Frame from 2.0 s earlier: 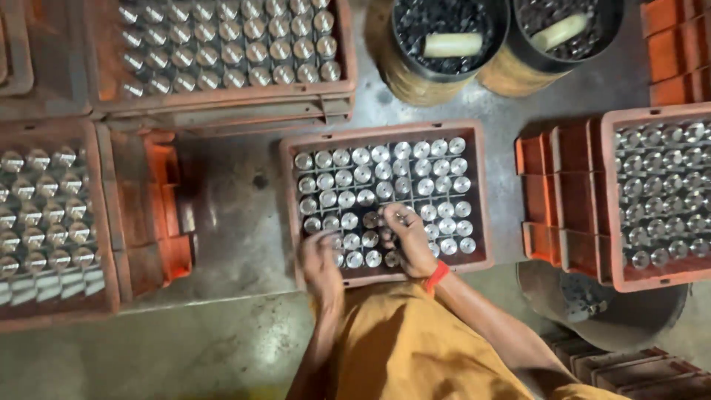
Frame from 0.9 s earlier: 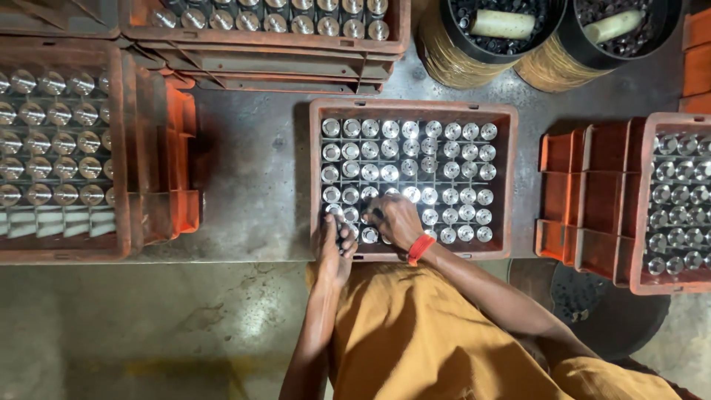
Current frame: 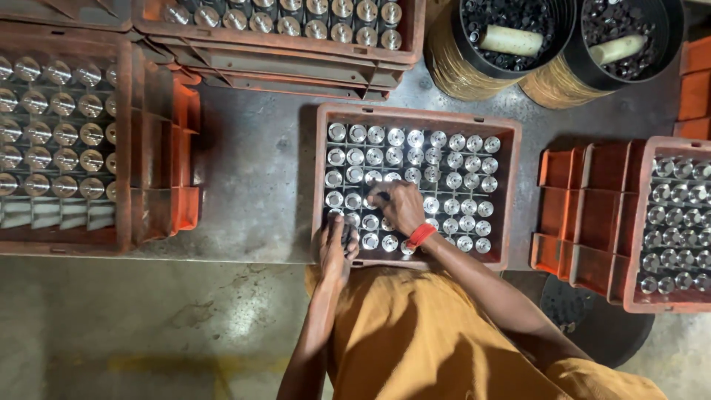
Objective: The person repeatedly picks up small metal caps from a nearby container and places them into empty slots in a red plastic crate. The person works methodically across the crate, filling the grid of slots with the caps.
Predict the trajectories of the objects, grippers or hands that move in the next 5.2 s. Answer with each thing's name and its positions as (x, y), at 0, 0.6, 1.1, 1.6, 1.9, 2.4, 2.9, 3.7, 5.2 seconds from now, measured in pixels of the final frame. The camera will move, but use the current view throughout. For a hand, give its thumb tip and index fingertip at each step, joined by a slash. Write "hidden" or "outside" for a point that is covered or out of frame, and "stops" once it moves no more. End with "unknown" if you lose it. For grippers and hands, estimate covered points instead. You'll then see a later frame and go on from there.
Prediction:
handful of small metal caps: (347, 237) (343, 232) (364, 235) (349, 229) (354, 218) (347, 222) (366, 231) (381, 251) (384, 252)
left hand: (340, 217)/(348, 220) (338, 215)/(352, 213) (363, 217)/(367, 204) (344, 210)/(354, 211) (357, 204)/(357, 188) (339, 204)/(347, 208) (369, 224)/(369, 215) (382, 244)/(384, 231) (382, 234)/(388, 235)
right hand: (372, 198)/(373, 197) (378, 180)/(381, 176) (375, 216)/(364, 205) (372, 152)/(378, 148) (372, 185)/(368, 178) (376, 133)/(381, 128) (376, 231)/(371, 224) (394, 247)/(389, 240) (426, 257)/(425, 253)

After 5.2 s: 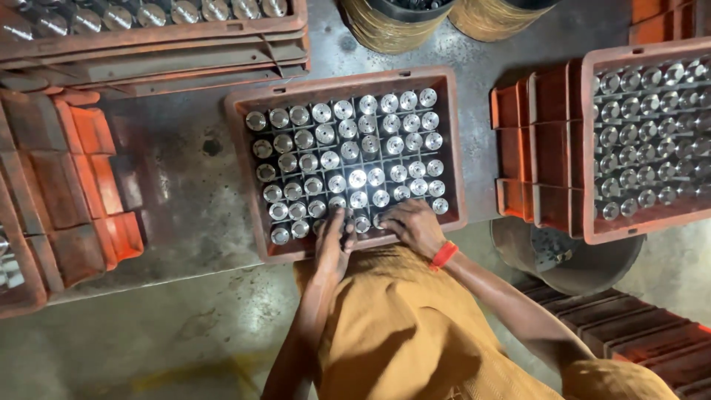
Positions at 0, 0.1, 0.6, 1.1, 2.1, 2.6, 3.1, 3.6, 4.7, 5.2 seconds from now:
handful of small metal caps: (344, 230) (345, 231) (382, 235) (361, 230) (375, 225) (380, 230) (399, 226) hidden hidden hidden
left hand: (337, 212)/(345, 211) (341, 211)/(353, 208) (377, 209)/(385, 210) (358, 213)/(362, 212) (380, 221)/(382, 204) (383, 207)/(392, 215) (406, 208)/(403, 198) (369, 209)/(373, 207) (301, 212)/(292, 216) (297, 216)/(289, 222)
right hand: (387, 226)/(385, 221) (383, 222)/(384, 218) (394, 221)/(391, 216) (413, 217)/(413, 209) (427, 219)/(424, 213) (419, 217)/(418, 209) (417, 220)/(412, 213) (435, 207)/(441, 199) outside outside

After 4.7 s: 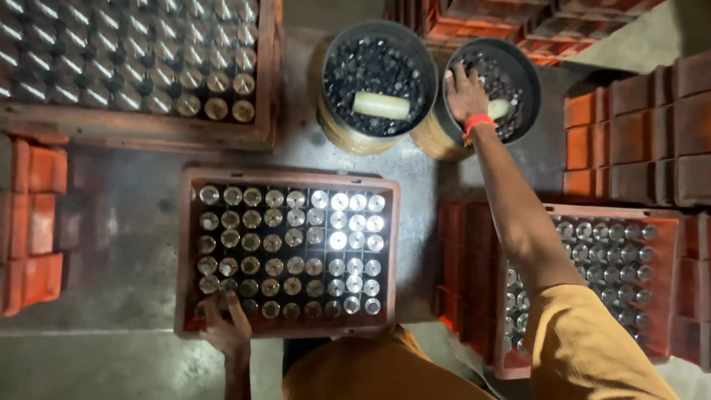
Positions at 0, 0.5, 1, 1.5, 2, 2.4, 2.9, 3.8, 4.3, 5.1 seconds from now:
handful of small metal caps: hidden (498, 84) (505, 84) (505, 94) (272, 302) (263, 291) (237, 310) (246, 320) (276, 330) (292, 331)
left hand: (230, 290)/(222, 291) (226, 292)/(218, 296) (223, 292)/(215, 295) (227, 288)/(215, 285) (262, 284)/(280, 284) (256, 276)/(270, 276) (228, 292)/(240, 289) (239, 298)/(252, 306) (273, 303)/(284, 316) (296, 306)/(300, 323)
right hand: (443, 67)/(456, 50) (510, 39)/(495, 50) (511, 51)/(504, 50) (515, 66)/(510, 57) (264, 285)/(263, 280) (273, 286)/(279, 274) (272, 283)/(281, 277) (296, 287)/(300, 279) (293, 308)/(295, 294) (308, 310)/(306, 297)

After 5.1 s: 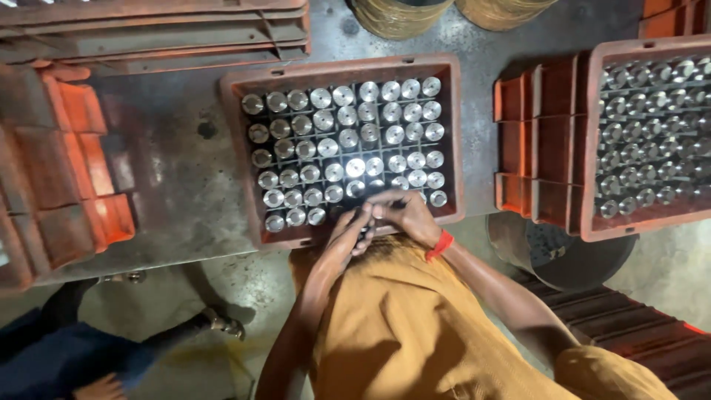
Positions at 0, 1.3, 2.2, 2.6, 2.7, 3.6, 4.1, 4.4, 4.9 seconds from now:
handful of small metal caps: (363, 230) (357, 235) (363, 228) (355, 227) (353, 225) (303, 209) (317, 207) (334, 224) (315, 219)
left hand: (363, 206)/(370, 221) (353, 213)/(361, 212) (360, 213)/(366, 207) (349, 208)/(360, 210) (346, 206)/(361, 206) (270, 201)/(307, 182) (262, 203)/(318, 176) (286, 204)/(343, 188) (259, 209)/(321, 178)
right hand: (377, 205)/(372, 195) (411, 182)/(414, 179) (439, 185)/(439, 180) (443, 190)/(438, 183) (438, 181)/(435, 175) (344, 177)/(343, 170) (341, 198)/(331, 184) (349, 209)/(342, 204) (357, 161)/(361, 154)

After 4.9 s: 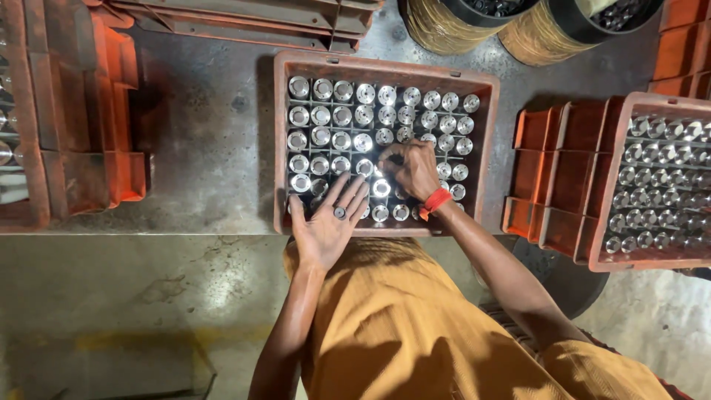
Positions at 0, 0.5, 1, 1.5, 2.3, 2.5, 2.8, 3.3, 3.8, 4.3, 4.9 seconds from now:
handful of small metal caps: hidden hidden hidden hidden hidden outside outside (425, 149) (367, 201) (360, 209) (394, 225)
left hand: (288, 193)/(349, 173) (315, 195)/(371, 187) (314, 202)/(346, 185) (328, 206)/(323, 209) (325, 198)/(316, 205) (327, 193)/(318, 198) (332, 188)/(324, 192) (359, 175)/(370, 164) (361, 181)/(380, 181) (348, 187)/(362, 183) (398, 206)/(404, 192)
right hand: (380, 164)/(384, 157) (375, 207)/(370, 198) (398, 171)/(400, 160) outside outside outside outside (418, 129)/(411, 134) (366, 179)/(368, 175) (430, 183)/(431, 177) (418, 204)/(409, 193)

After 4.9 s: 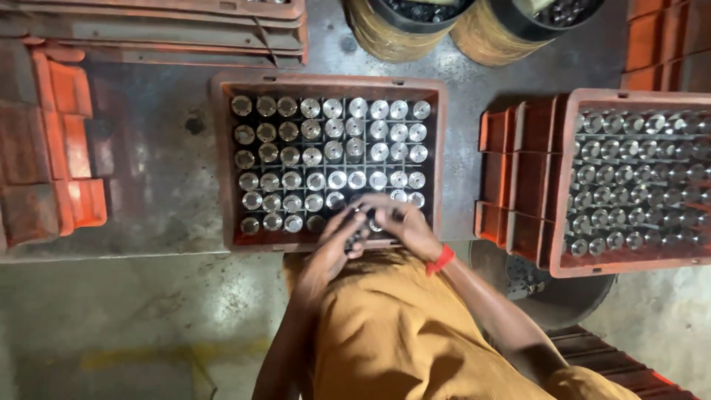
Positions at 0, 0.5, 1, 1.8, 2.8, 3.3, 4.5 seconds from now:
handful of small metal caps: (355, 236) (339, 227) (368, 228) (340, 229) (319, 220) (295, 219) (297, 205)
left hand: (357, 216)/(365, 202) (339, 206)/(347, 202) (370, 209)/(373, 201) (342, 205)/(355, 206) (316, 203)/(318, 194) (283, 200)/(290, 196) (286, 185)/(297, 189)
right hand: (376, 214)/(368, 203) (400, 185)/(401, 178) (381, 215)/(376, 203) (404, 184)/(405, 179) (322, 219)/(320, 207) (319, 145)/(324, 140) (324, 116)/(326, 112)

